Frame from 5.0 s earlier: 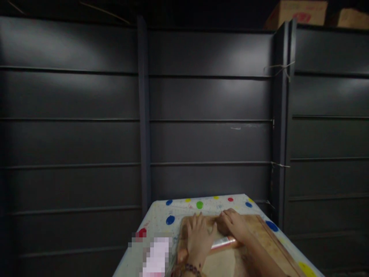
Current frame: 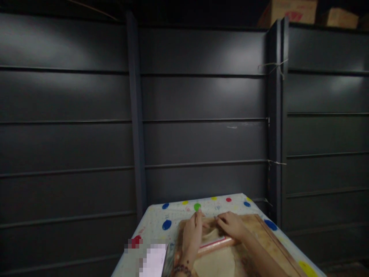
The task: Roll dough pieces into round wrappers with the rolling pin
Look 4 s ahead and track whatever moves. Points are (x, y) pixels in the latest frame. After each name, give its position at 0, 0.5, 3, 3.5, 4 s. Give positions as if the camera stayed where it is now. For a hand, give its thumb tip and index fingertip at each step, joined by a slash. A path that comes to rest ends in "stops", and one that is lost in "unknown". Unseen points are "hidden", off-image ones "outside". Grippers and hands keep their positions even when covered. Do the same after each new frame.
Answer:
wooden rolling pin with label: (209, 247) (209, 250) (216, 249) (209, 239) (207, 236)
flattened dough piece: (213, 257) (213, 257) (212, 253) (211, 247) (209, 239)
left hand: (209, 219)/(207, 218) (201, 213)/(205, 220) unknown

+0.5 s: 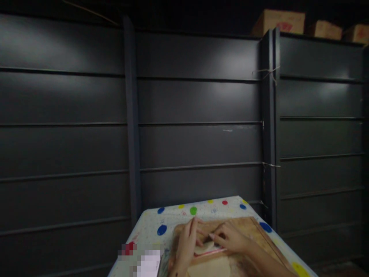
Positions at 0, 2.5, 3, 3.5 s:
wooden rolling pin with label: (205, 255) (211, 254) (205, 243) (203, 240)
flattened dough piece: (209, 262) (208, 258) (207, 252) (205, 243)

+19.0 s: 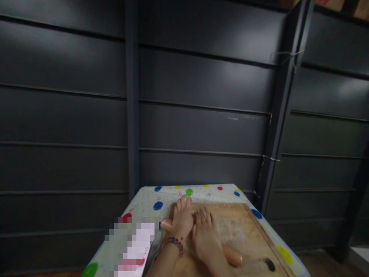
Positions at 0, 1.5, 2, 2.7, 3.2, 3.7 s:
wooden rolling pin with label: (199, 241) (196, 238) (195, 241) (193, 235) (198, 243) (202, 233)
flattened dough piece: (195, 242) (196, 242) (193, 244) (200, 240) (203, 235) (207, 236)
right hand: (196, 228)/(193, 216) (194, 223)/(189, 213) (191, 229)/(187, 220) (190, 223)/(184, 212) (210, 232)/(204, 218) (202, 214)/(194, 202)

